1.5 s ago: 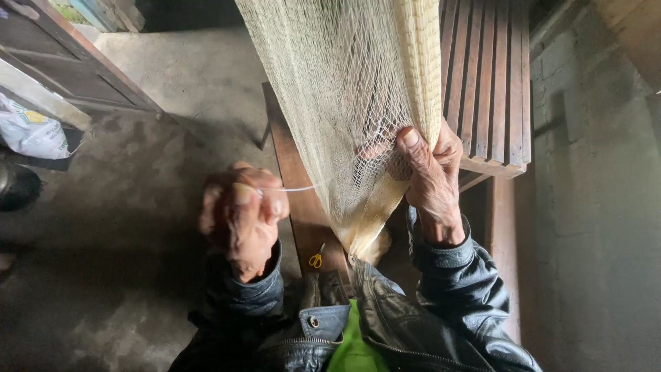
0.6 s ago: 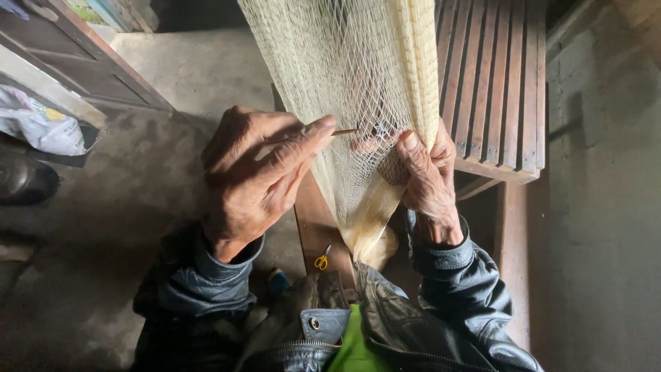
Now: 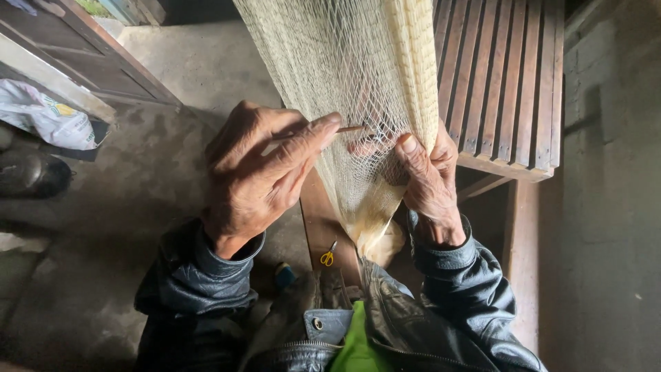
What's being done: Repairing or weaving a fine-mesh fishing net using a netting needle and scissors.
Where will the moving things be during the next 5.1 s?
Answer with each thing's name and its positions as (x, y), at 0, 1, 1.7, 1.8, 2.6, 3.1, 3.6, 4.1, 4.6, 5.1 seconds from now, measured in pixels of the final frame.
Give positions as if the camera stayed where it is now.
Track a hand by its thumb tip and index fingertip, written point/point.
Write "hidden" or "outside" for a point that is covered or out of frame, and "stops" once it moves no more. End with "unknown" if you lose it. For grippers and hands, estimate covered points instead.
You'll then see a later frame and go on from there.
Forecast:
wooden netting needle with white thread: (333, 131) (333, 154) (326, 151) (326, 151) (319, 158) (319, 162) (317, 161) (315, 162) (314, 163) (319, 157)
cream fine-mesh fishing net: (357, 109) (355, 110) (350, 108) (350, 108) (347, 112) (347, 113) (349, 112) (349, 114) (348, 116) (342, 121)
left hand: (323, 135)/(327, 117) (335, 167)/(331, 143) (334, 158)/(333, 137) (334, 160)/(333, 136) (327, 164)/(324, 145) (331, 166)/(326, 150) (329, 165)/(325, 151) (326, 172)/(325, 152) (322, 175)/(315, 150) (312, 161)/(314, 134)
right hand: (402, 137)/(400, 126) (395, 138)/(400, 146) (388, 138)/(398, 147) (388, 138)/(393, 142) (381, 144)/(382, 143) (382, 144)/(381, 134) (380, 143)/(379, 136) (378, 145)/(380, 143) (377, 149)/(378, 131) (362, 153)/(364, 127)

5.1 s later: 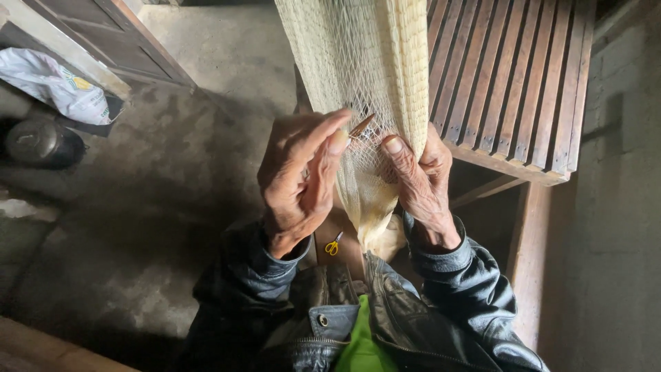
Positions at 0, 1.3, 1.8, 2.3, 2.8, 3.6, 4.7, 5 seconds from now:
wooden netting needle with white thread: (347, 136) (278, 140) (329, 153) (336, 148) (329, 153) (315, 149) (293, 176) (293, 171)
cream fine-mesh fishing net: (367, 105) (376, 109) (378, 104) (376, 101) (389, 96) (386, 92) (395, 99) (392, 99)
left hand: (339, 141)/(345, 112) (260, 176)/(268, 123) (323, 119)/(324, 117) (372, 136)/(367, 127) (322, 88)/(358, 95) (356, 115)/(350, 111) (335, 146)/(333, 143) (334, 143)/(332, 144)
right hand: (384, 140)/(389, 114) (389, 154)/(394, 143) (396, 141)/(395, 136) (392, 143)/(395, 127) (417, 116)/(425, 110) (420, 121)/(427, 105) (443, 121)/(442, 118) (406, 140)/(420, 129)

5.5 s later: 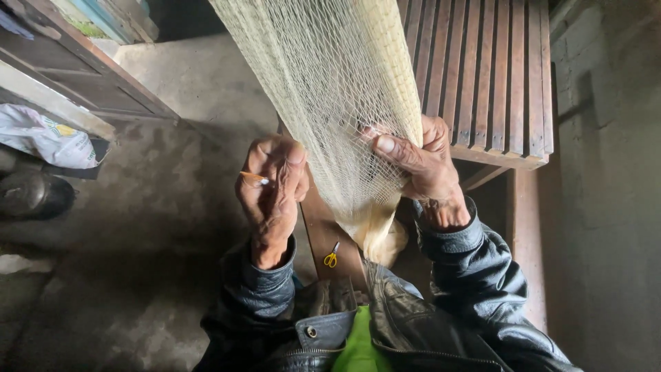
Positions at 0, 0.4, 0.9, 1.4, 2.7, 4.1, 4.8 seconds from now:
wooden netting needle with white thread: (262, 180) (274, 166) (254, 152) (230, 136) (265, 170) (282, 179) (284, 200)
cream fine-mesh fishing net: (347, 106) (344, 104) (336, 97) (333, 101) (332, 105) (363, 115) (365, 115)
left hand: (296, 150)/(294, 150) (303, 137)/(302, 140) (247, 150)/(277, 146) (216, 120)/(218, 126) (260, 187)/(281, 171) (278, 192)/(283, 168) (279, 214)/(300, 182)
right hand: (364, 145)/(378, 150) (362, 154)/(367, 144) (352, 151)/(357, 136) (352, 152)/(356, 142) (363, 139)/(366, 136) (379, 133)/(409, 111) (380, 125)/(413, 99)

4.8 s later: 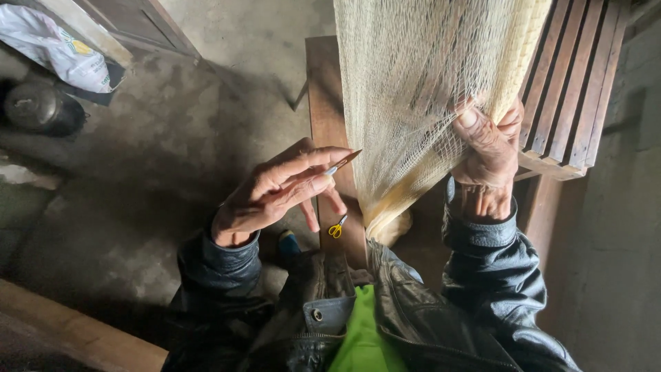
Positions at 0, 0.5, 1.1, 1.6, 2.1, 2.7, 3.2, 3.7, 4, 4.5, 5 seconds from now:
wooden netting needle with white thread: (332, 170) (339, 174) (342, 185) (352, 206) (344, 218) (310, 211) (382, 135) (463, 237) (499, 239) (368, 134) (394, 127)
cream fine-mesh fishing net: (423, 91) (422, 94) (420, 95) (414, 94) (417, 90) (423, 66) (420, 73) (411, 73) (421, 70) stops
left hand: (324, 184)/(352, 154) (330, 187)/(361, 150) (335, 197)/(363, 164) (346, 212)/(371, 172) (339, 226)/(362, 211) (316, 212)/(330, 206) (279, 256)/(373, 130) (462, 254)/(482, 252) (489, 253)/(521, 233) (367, 148)/(374, 130) (377, 144)/(391, 122)
right hand: (439, 106)/(483, 82) (440, 116)/(479, 86) (433, 112)/(466, 93) (436, 111)/(461, 90) (447, 103)/(457, 93) (429, 117)/(443, 113) (443, 117)/(430, 101) (412, 131)/(426, 105) (452, 132)/(429, 109) (493, 137)/(426, 110) (496, 145)/(435, 103)

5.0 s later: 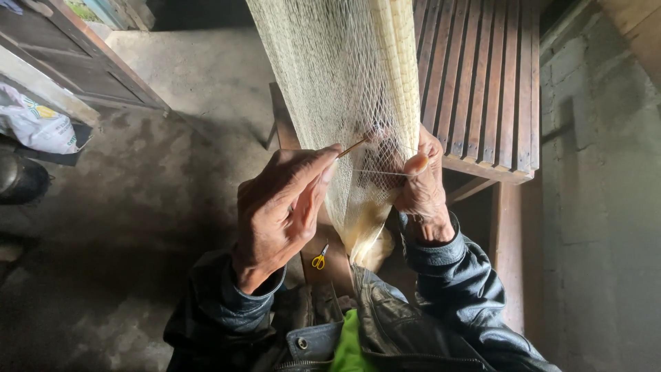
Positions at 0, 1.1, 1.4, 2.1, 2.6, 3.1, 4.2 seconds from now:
wooden netting needle with white thread: (337, 156) (343, 150) (344, 152) (347, 159) (358, 154) (354, 150) (362, 134)
left hand: (326, 172)/(333, 152) (335, 162)/(338, 139) (336, 164)/(342, 144) (340, 168)/(348, 153) (255, 257)/(345, 149) (344, 156)/(348, 142) (354, 138)/(362, 127)
right hand: (422, 162)/(374, 132) (427, 169)/(366, 135) (430, 160)/(366, 122) (435, 150)/(368, 119) (428, 141)/(363, 121) (437, 141)/(364, 115) (441, 138)/(361, 103)

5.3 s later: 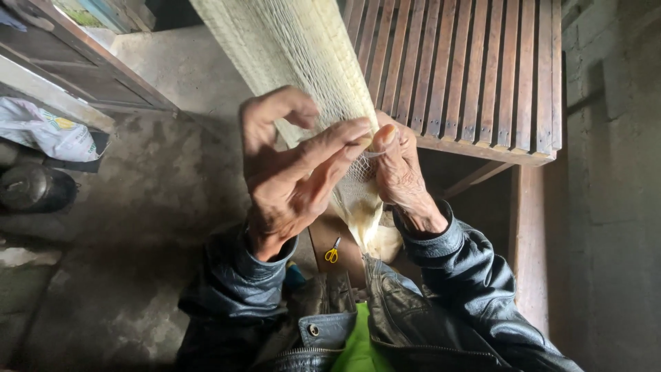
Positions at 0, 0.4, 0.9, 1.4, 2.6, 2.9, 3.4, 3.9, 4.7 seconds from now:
wooden netting needle with white thread: (299, 187) (281, 208) (214, 178) (264, 158) (267, 166) (269, 166) (316, 145) (314, 147) (308, 155)
cream fine-mesh fishing net: (320, 98) (318, 102) (318, 104) (321, 106) (319, 112) (321, 113) stops
left hand: (362, 159)/(347, 134) (269, 242)/(281, 240) (193, 179)/(236, 165) (270, 153)/(301, 141) (306, 148)/(301, 138) (303, 149)/(304, 137) (308, 152)/(304, 136) (309, 151)/(305, 132) (310, 161)/(300, 143)
right hand: (386, 128)/(335, 111) (355, 140)/(342, 142) (341, 154)/(344, 140) (338, 150)/(338, 140) (337, 154)/(331, 136) (337, 154)/(332, 140) (336, 158)/(330, 142) (333, 153)/(328, 139) (331, 154)/(322, 144)

